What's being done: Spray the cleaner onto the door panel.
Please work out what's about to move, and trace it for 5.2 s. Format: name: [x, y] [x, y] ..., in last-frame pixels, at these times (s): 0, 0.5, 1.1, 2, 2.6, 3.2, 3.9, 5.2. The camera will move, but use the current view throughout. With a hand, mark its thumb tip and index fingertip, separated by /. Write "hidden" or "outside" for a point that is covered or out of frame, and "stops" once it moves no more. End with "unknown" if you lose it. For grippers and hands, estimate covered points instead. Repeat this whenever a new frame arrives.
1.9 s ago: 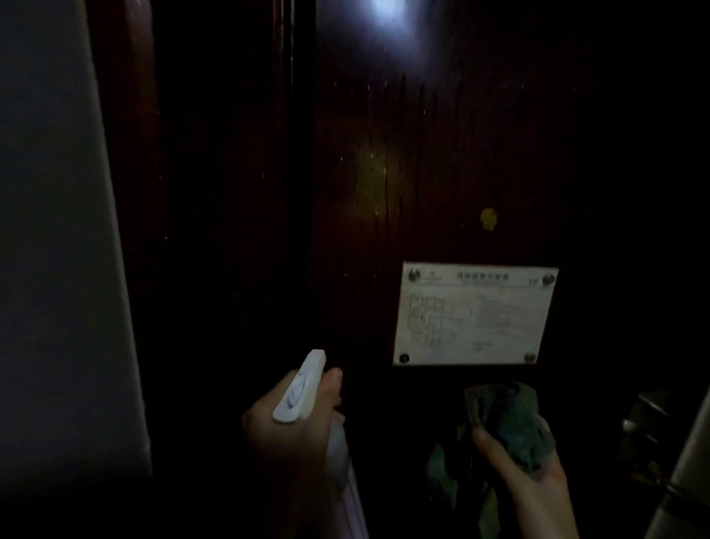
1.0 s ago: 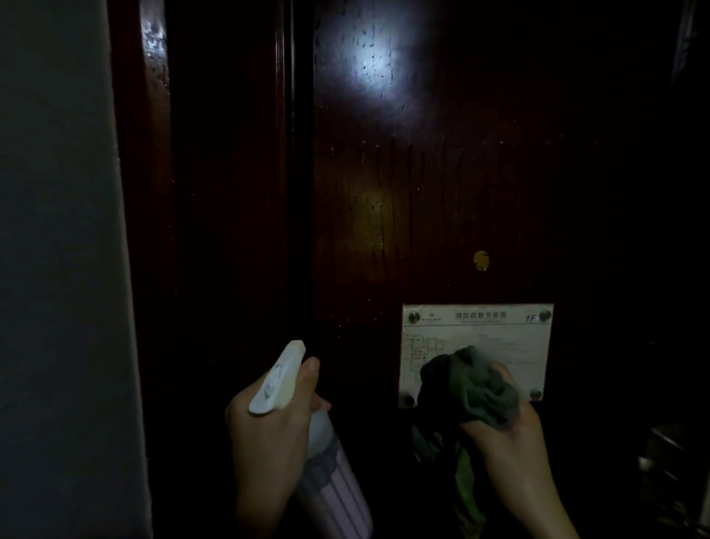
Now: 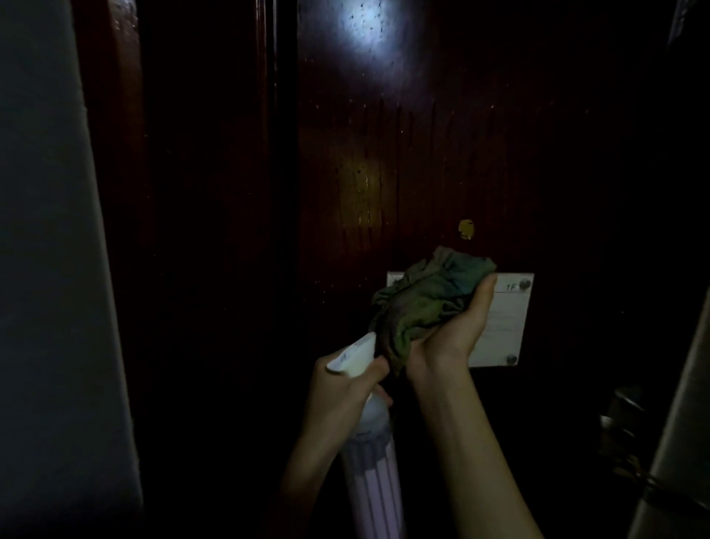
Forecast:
spray bottle with white trigger head: [369, 439] [388, 406] [391, 392] [342, 230] [440, 227] [570, 222] [655, 255] [584, 451]
green rag: [430, 295] [458, 326] [448, 327] [548, 248] [632, 263] outside outside [606, 405]
left hand: [382, 357]/[384, 364] [390, 322]/[390, 310] [424, 306]/[423, 295] [360, 118]/[354, 114] [463, 124]/[457, 130] [601, 126]/[598, 132] [697, 164]/[677, 184] [551, 372]/[569, 379]
right hand: [484, 269]/[438, 260] [503, 297]/[519, 276] [414, 341]/[433, 311] [505, 258]/[546, 212] [592, 277]/[639, 230] outside outside [589, 424]/[604, 386]

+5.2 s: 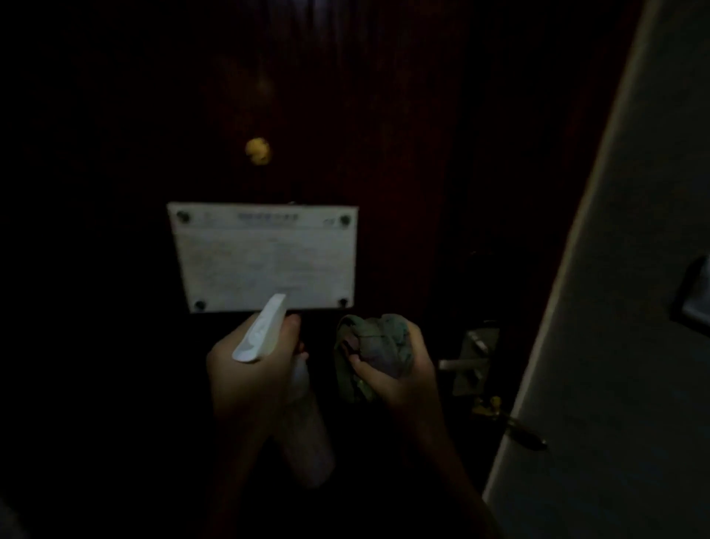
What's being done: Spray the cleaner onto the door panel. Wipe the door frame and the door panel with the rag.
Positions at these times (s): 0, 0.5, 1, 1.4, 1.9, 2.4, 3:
spray bottle with white trigger head: [294, 395] [48, 455] outside outside outside outside outside
green rag: [375, 348] [190, 357] outside outside outside outside [72, 361]

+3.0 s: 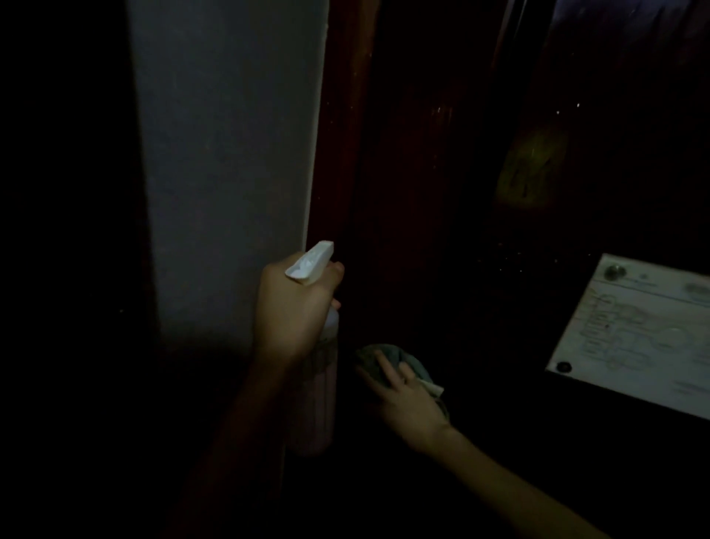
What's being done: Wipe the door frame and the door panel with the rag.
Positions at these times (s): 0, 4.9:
spray bottle with white trigger head: [318, 353] [567, 454]
green rag: [396, 369] [488, 297]
left hand: [337, 260]/[334, 270] [483, 344]/[502, 274]
right hand: [381, 411]/[366, 406] [540, 386]/[574, 324]

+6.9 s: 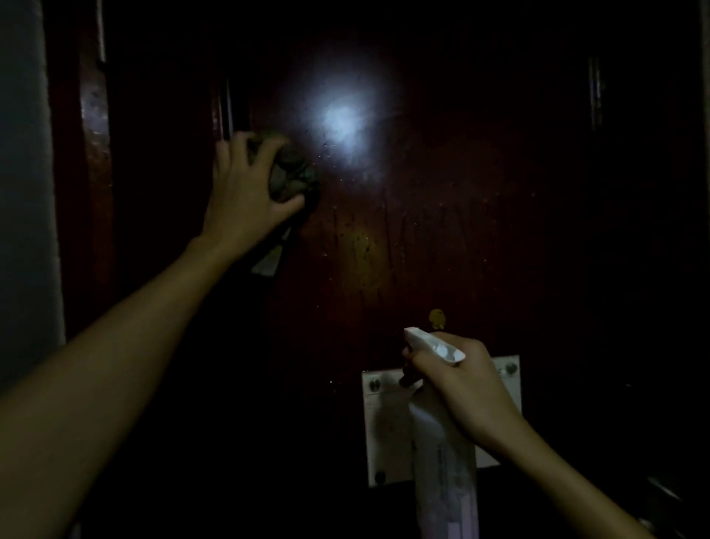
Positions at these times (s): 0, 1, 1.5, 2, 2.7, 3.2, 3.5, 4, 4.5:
spray bottle with white trigger head: [440, 439] outside [521, 432] [543, 522] [633, 461] [636, 520] [640, 484] [682, 399] outside
green rag: [284, 178] [346, 388] [359, 150] [396, 353] [442, 187] [485, 350] [497, 291] [518, 170] [565, 421]
left hand: [301, 196]/[282, 142] [343, 434]/[351, 370] [369, 177]/[361, 119] [401, 395]/[414, 340] [448, 215]/[451, 160] [488, 386]/[507, 336] [486, 325]/[511, 276] [524, 198]/[529, 148] [580, 446]/[603, 414]
right hand: [412, 346]/[417, 368] [499, 479]/[515, 501] [493, 349]/[496, 368] [509, 427]/[515, 444] [586, 377]/[602, 396] [593, 414]/[587, 428] [594, 394]/[600, 411] [650, 298]/[643, 317] [694, 413]/[703, 436]

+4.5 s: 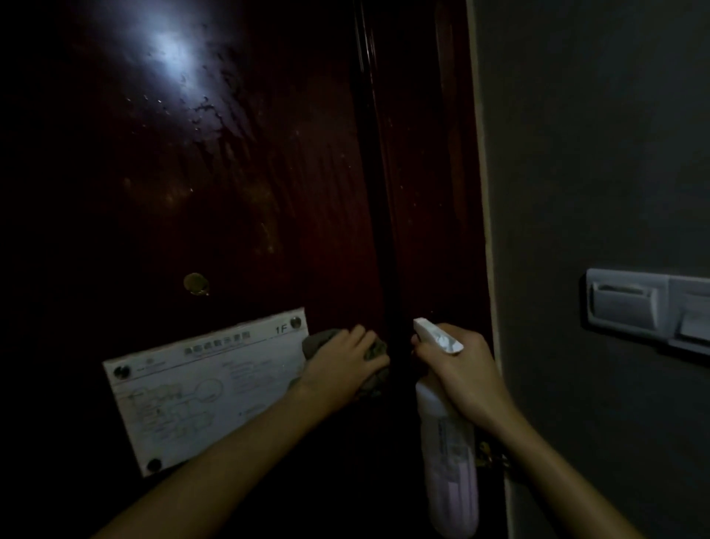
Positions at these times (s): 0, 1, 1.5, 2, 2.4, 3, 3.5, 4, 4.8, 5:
spray bottle with white trigger head: [445, 431] [469, 386] [494, 439] [489, 429] [492, 347] [511, 420] [530, 434] [532, 420] [509, 417] [519, 426]
green rag: [355, 361] [343, 90] [398, 236] [413, 232] [413, 64] [452, 237] [447, 296] [430, 300] [431, 323] [416, 349]
left hand: [366, 381]/[387, 347] [347, 123]/[344, 62] [402, 267]/[415, 219] [406, 263]/[426, 219] [417, 96]/[421, 30] [455, 265]/[469, 218] [449, 316]/[472, 276] [427, 315]/[460, 269] [437, 342]/[446, 285] [415, 364]/[440, 306]
right hand: [419, 338]/[427, 357] [450, 322]/[455, 337] [477, 366]/[488, 384] [472, 377]/[484, 394] [477, 299]/[492, 311] [492, 361]/[506, 377] [504, 377]/[528, 394] [504, 356]/[517, 369] [488, 363]/[511, 380] [495, 360]/[509, 378]

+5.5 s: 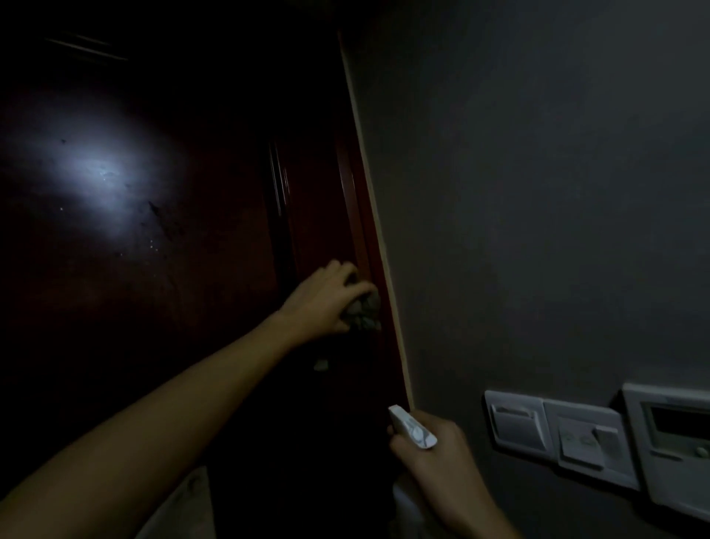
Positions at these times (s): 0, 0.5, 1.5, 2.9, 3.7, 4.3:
spray bottle with white trigger head: [410, 500] [430, 423] outside [382, 534] outside outside
green rag: [355, 308] [340, 243] outside [288, 328] outside [274, 421]
left hand: [350, 325]/[374, 281] [338, 250]/[346, 212] outside/[360, 481] [282, 344]/[293, 295] outside/[333, 523] [248, 425]/[279, 397]
right hand: [394, 436]/[416, 457] [403, 334]/[416, 353] outside [357, 439]/[368, 457] outside outside

